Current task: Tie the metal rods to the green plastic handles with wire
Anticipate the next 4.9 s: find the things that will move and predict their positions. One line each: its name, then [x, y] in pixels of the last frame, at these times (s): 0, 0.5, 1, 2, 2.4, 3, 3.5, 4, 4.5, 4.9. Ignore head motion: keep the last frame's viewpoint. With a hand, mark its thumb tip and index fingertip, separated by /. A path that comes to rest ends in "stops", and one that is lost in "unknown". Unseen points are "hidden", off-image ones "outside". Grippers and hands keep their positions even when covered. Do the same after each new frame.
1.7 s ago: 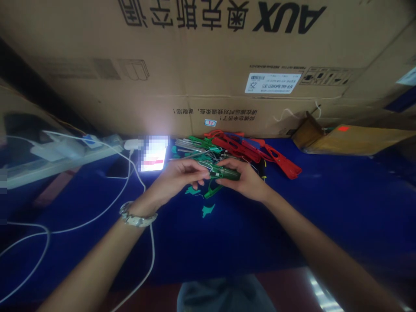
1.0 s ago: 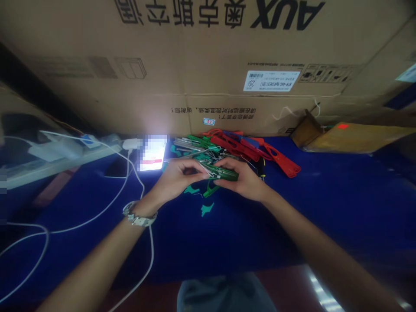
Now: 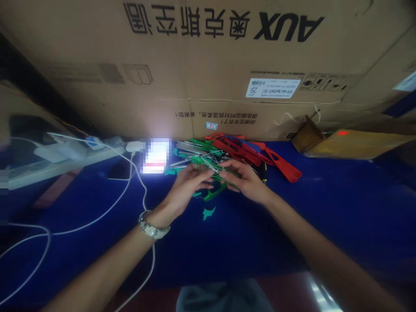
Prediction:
right hand: [220, 174]/[217, 169] [218, 177]/[216, 173] [220, 176]/[217, 171] [223, 177]/[221, 173] [216, 184]/[219, 178] [219, 181]/[219, 177] [217, 181]/[219, 179] [215, 180]/[219, 178] [216, 178]/[223, 180] [219, 172]/[226, 177]

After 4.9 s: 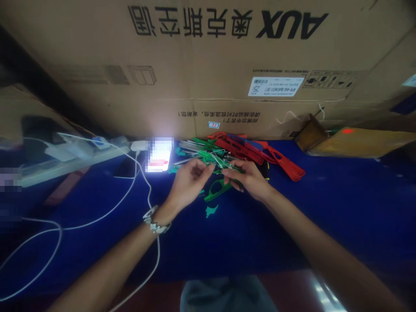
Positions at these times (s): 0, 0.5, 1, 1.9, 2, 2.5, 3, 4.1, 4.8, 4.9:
small teal plastic piece: [211, 211] [211, 207] [203, 166] [212, 162] [212, 162] [211, 164] [208, 159] [210, 163] stops
left hand: [215, 167]/[207, 173] [218, 212]/[217, 212] [207, 159]/[206, 154] [210, 166]/[209, 159] [210, 166]/[209, 160] [207, 167]/[210, 160] [209, 166]/[206, 161] [210, 162]/[204, 160] [213, 165]/[211, 167] [212, 164]/[209, 165]

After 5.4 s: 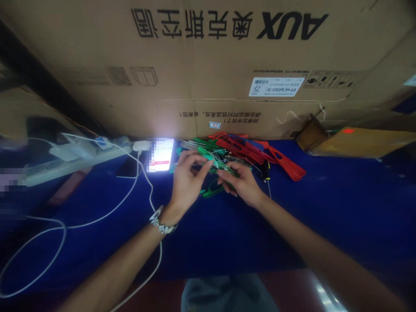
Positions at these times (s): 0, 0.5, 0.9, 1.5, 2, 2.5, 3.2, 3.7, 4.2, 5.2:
green plastic handle with metal rods: [225, 170] [225, 170] [224, 171] [223, 171] [224, 170] [221, 171] [220, 172] [217, 176] [218, 171] [221, 174]
left hand: [211, 162]/[208, 162] [209, 164]/[210, 165] [209, 163]/[207, 170] [211, 167]/[209, 172] [213, 167]/[209, 180] [213, 163]/[198, 161] [213, 161]/[209, 166] stops
right hand: [216, 171]/[224, 176] [215, 172]/[223, 176] [215, 174]/[222, 177] [216, 175]/[223, 177] [219, 175]/[224, 177] [217, 173]/[221, 177] [215, 176]/[219, 179] [216, 178]/[214, 182] [214, 177]/[218, 185] [214, 181]/[220, 168]

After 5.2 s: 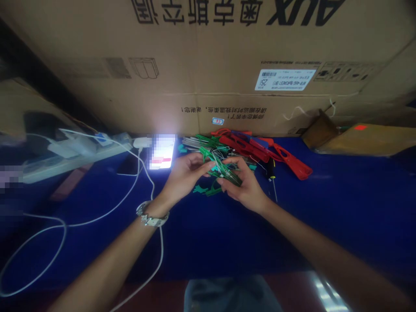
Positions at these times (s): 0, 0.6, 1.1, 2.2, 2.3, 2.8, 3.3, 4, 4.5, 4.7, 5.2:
green plastic handle with metal rods: [225, 172] [225, 172] [223, 172] [226, 172] [226, 170] [226, 169] [223, 172] [223, 173] [226, 176] [225, 177] [226, 181]
left hand: [218, 164]/[211, 167] [222, 168]/[220, 173] [220, 170]/[217, 174] [222, 169]/[214, 173] [222, 168]/[214, 173] [224, 168]/[219, 169] [223, 167]/[217, 170] [224, 168]/[212, 175] [223, 169]/[217, 171] [219, 160]/[213, 168] [221, 164]/[213, 167]
right hand: [218, 179]/[224, 166] [225, 171]/[226, 167] [223, 172]/[222, 166] [222, 176]/[224, 178] [222, 176]/[223, 177] [223, 174]/[224, 176] [222, 174]/[222, 177] [223, 174]/[223, 175] [223, 166]/[225, 177] [221, 167]/[222, 178] [222, 171]/[222, 173]

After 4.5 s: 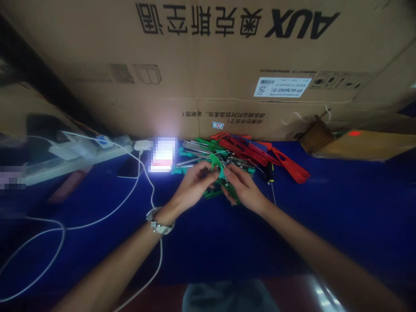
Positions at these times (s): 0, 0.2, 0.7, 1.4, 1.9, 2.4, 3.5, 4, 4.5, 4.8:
green plastic handle with metal rods: [226, 179] [225, 180] [226, 184] [226, 184] [225, 171] [220, 172] [220, 172] stops
small teal plastic piece: [221, 172] [219, 173] [220, 176] [221, 178] [215, 169] hidden [213, 168] stops
left hand: [223, 172]/[217, 175] [219, 163]/[213, 171] [221, 167]/[213, 170] [224, 173]/[220, 174] [218, 165]/[213, 168] [217, 164]/[207, 171] [218, 165]/[212, 173] [220, 168]/[214, 175] [221, 171]/[217, 177] [221, 175]/[216, 180]
right hand: [223, 169]/[225, 180] [221, 171]/[222, 181] [221, 174]/[222, 176] [221, 178]/[224, 171] [223, 177]/[226, 165] [211, 182]/[216, 186] [220, 177]/[225, 179] [219, 177]/[224, 180] [219, 178]/[224, 182] [221, 181]/[221, 180]

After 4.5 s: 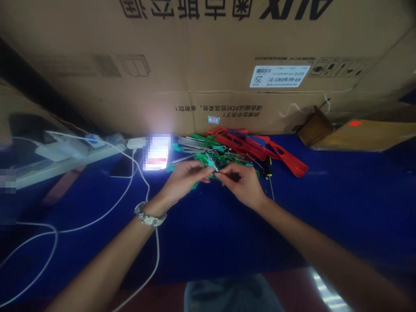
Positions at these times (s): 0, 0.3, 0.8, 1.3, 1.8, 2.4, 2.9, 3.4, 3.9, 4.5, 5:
right hand: [216, 174]/[221, 179] [218, 178]/[218, 177] [221, 181]/[221, 176] [222, 177]/[221, 172] [221, 178]/[220, 170] [216, 172]/[217, 174] [217, 172]/[220, 178] [216, 175]/[217, 173] [217, 177]/[218, 169] [221, 179]/[219, 169] [215, 177]/[222, 176]

